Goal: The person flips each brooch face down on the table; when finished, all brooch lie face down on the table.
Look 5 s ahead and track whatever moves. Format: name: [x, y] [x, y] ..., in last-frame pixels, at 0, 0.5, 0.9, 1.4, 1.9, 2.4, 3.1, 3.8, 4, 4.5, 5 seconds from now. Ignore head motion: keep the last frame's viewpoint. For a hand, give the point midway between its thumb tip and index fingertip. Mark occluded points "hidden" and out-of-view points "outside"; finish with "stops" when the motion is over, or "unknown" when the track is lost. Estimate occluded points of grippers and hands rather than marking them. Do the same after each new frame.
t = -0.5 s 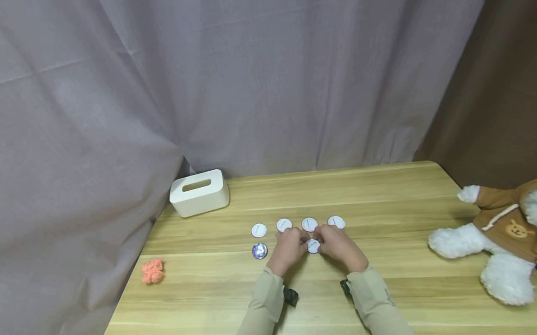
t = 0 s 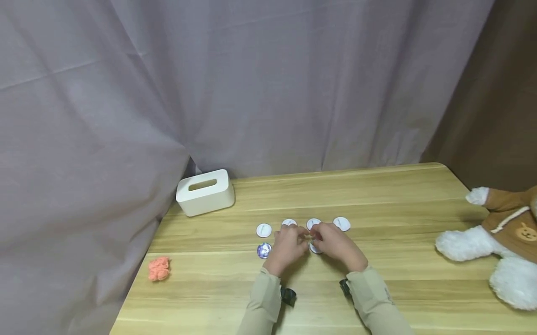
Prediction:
left hand: [316, 238] [303, 242] [297, 246] [296, 253] [296, 252] [297, 247] stops
right hand: [321, 239] [307, 237] [304, 244] [310, 248] [308, 249] [306, 247] stops

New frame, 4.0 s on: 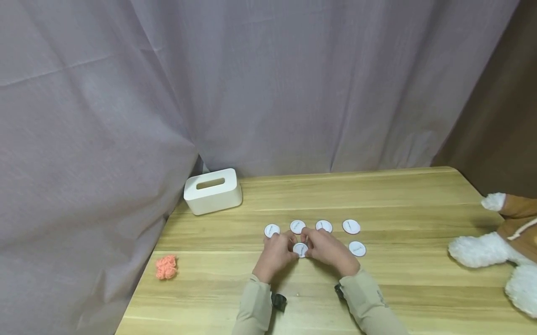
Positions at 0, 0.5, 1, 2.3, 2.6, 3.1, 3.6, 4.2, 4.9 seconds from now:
left hand: [304, 250] [306, 249] [306, 249] [279, 251] [279, 253] [277, 254] [277, 256] [277, 250] [277, 245]
right hand: [315, 247] [314, 248] [313, 249] [289, 248] [289, 252] [289, 252] [292, 253] [291, 251] [286, 247]

